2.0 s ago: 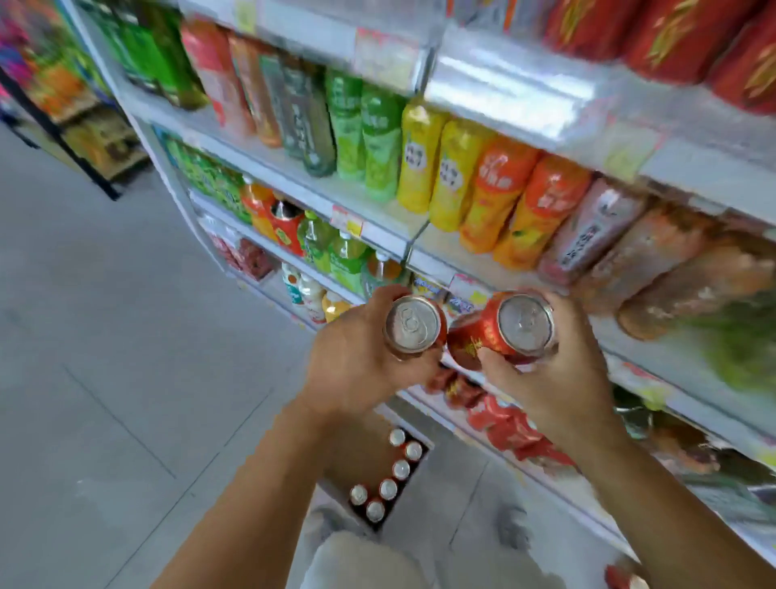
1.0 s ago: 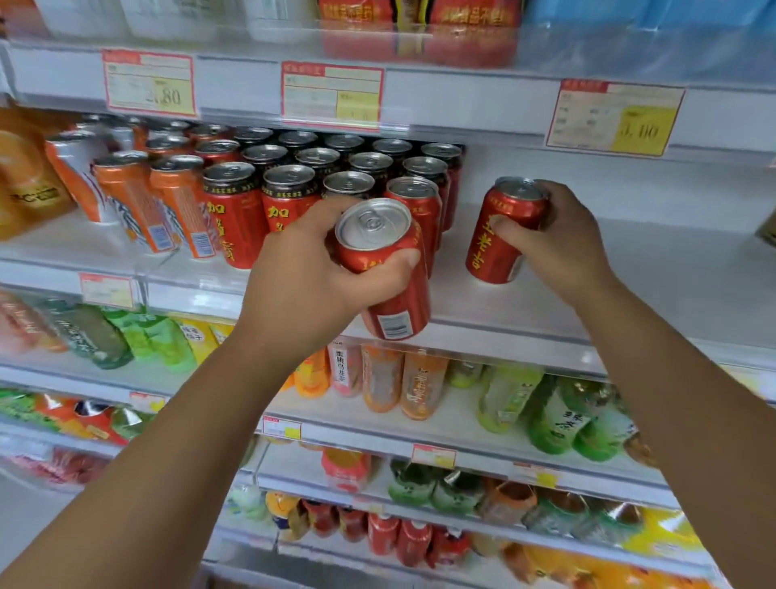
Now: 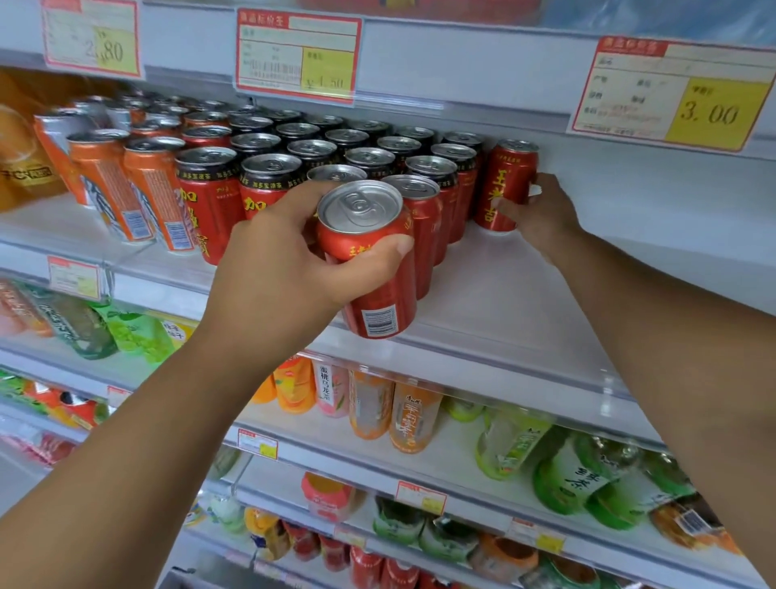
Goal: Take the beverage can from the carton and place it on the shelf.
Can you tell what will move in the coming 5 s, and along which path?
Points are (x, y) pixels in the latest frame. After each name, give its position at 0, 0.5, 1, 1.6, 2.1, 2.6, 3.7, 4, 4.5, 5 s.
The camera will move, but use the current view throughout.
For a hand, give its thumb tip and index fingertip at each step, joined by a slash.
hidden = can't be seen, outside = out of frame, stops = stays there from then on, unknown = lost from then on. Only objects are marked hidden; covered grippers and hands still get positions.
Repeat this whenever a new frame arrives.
red Wanglaoji can: (507, 186) (504, 159) (504, 159) (504, 159) (504, 159) (504, 159) hidden hidden hidden hidden
red Wanglaoji can: (369, 259) (398, 255) (519, 258) (504, 227) (501, 203) (501, 185) stops
red Wanglaoji can: outside outside outside outside outside outside outside outside outside (180, 542)
left hand: (402, 235)/(373, 197) (443, 218)/(395, 196) (422, 313)/(398, 275) (410, 345)/(387, 306) (410, 346)/(389, 307) (267, 350)/(265, 325) outside outside outside outside
right hand: (492, 199)/(526, 177) (444, 272)/(468, 176) (475, 274)/(511, 225) (478, 249)/(520, 209) (484, 220)/(517, 200) (475, 232)/(492, 197) outside outside outside (162, 577)/(192, 503)

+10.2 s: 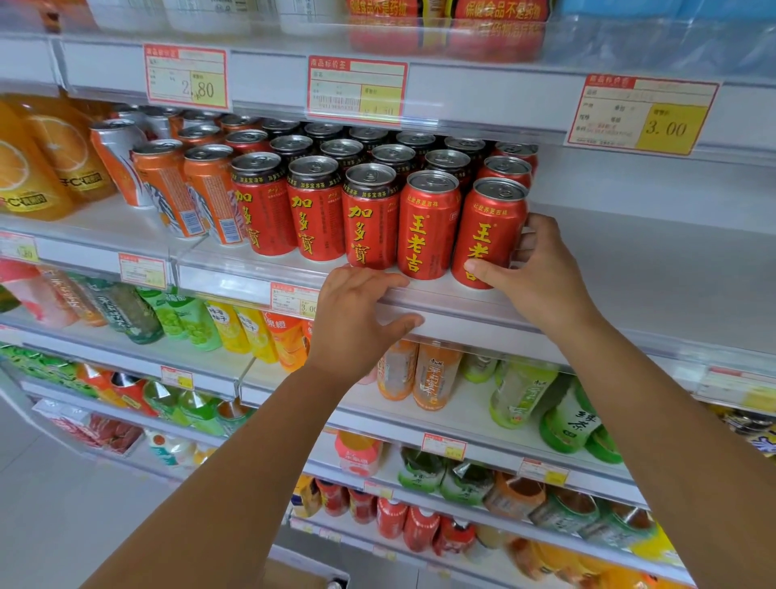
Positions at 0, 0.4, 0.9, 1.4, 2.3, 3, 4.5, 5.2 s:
red Wanglaoji can: hidden outside outside outside (251, 548) (375, 353) (560, 182) (563, 166)
red Wanglaoji can: hidden outside outside outside (210, 587) (266, 367) (442, 242) (462, 259)
left hand: (418, 317)/(404, 281) (315, 428)/(317, 406) outside outside outside/(206, 576) (269, 376)/(250, 329) (506, 221)/(464, 192) (528, 224)/(490, 210)
right hand: (466, 261)/(508, 217) (381, 408)/(377, 393) outside/(304, 584) outside (258, 571)/(262, 526) (370, 383)/(422, 315) (542, 193)/(578, 179) (578, 230)/(588, 194)

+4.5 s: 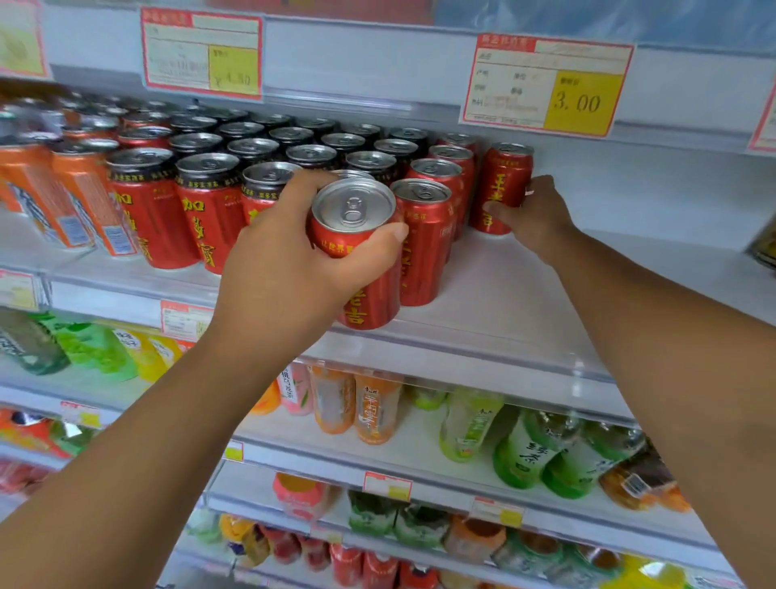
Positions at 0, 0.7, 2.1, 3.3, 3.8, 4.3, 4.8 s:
red Wanglaoji can: (501, 189) (475, 157) (475, 157) hidden hidden hidden hidden
red Wanglaoji can: (359, 251) (385, 273) (496, 194) stops
left hand: (402, 221)/(364, 189) (429, 224)/(395, 210) (343, 339)/(335, 287) outside outside outside outside
right hand: (484, 202)/(522, 188) (505, 237)/(517, 196) (515, 207)/(558, 185) outside outside outside/(151, 581) (66, 522)/(111, 432)

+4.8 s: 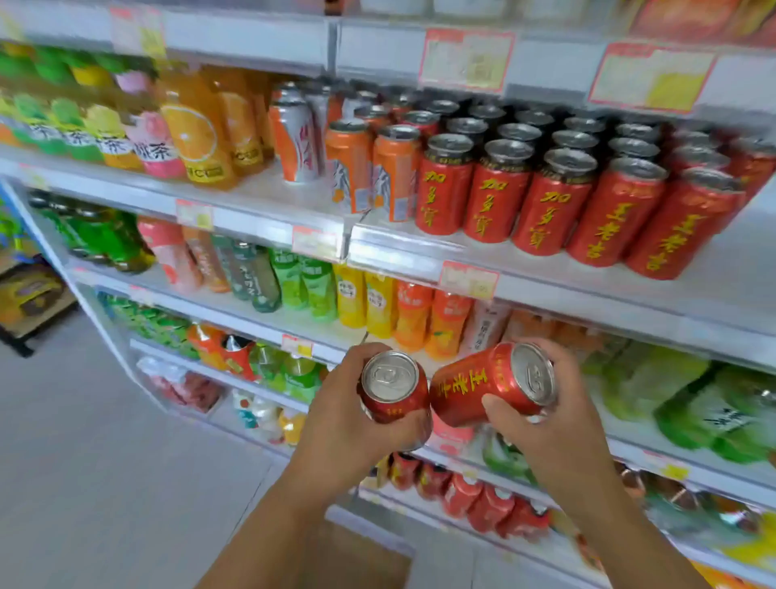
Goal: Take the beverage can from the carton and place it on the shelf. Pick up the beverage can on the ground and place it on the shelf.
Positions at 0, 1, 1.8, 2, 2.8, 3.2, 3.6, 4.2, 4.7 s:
red Wanglaoji can: (493, 383) outside (743, 208) (760, 181) stops
red Wanglaoji can: (395, 395) (700, 284) (705, 277) (715, 282) outside (760, 248) (757, 242) (753, 238) (753, 223)
left hand: (428, 427)/(400, 361) (720, 289)/(711, 228) (733, 287)/(719, 224) (744, 289)/(725, 226) (681, 312)/(649, 267) (639, 312)/(619, 275) (632, 312)/(613, 276) (632, 313)/(612, 278) (687, 326)/(681, 285)
right hand: (476, 404)/(511, 349) outside (737, 221)/(771, 195) (772, 214)/outside (765, 275)/outside (725, 275)/(766, 228) (736, 264)/outside (736, 259)/(768, 225) outside

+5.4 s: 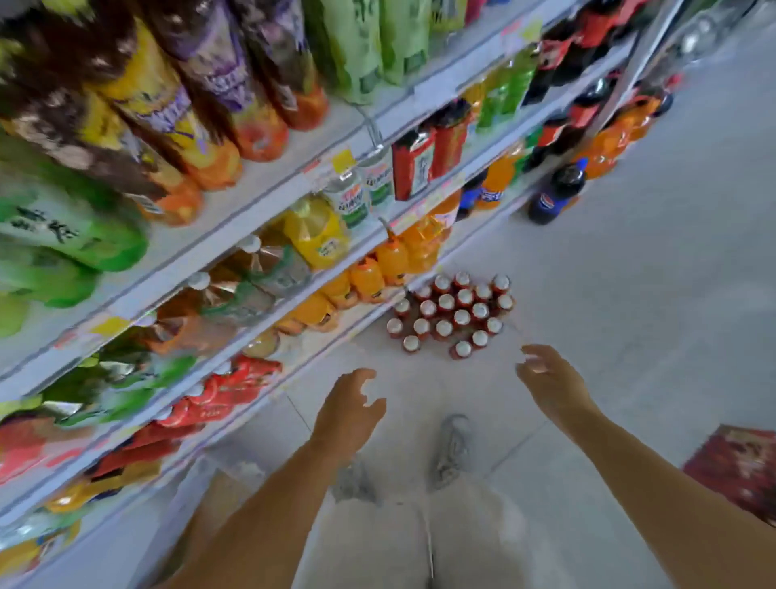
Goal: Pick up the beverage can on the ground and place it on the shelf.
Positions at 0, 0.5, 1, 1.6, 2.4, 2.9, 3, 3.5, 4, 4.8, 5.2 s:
red Wanglaoji can: (411, 344) (411, 344) (412, 346) (430, 335) hidden hidden hidden hidden hidden hidden hidden
red Wanglaoji can: (394, 327) (394, 327) (395, 328) (385, 329) outside hidden hidden hidden hidden hidden hidden
left hand: (385, 397)/(377, 373) (388, 364)/(379, 353) (399, 345)/(388, 320) (397, 344)/(380, 327) outside unknown
right hand: (519, 364)/(520, 348) (435, 364)/(442, 355) (399, 353)/(419, 342) (416, 341)/(434, 334) unknown

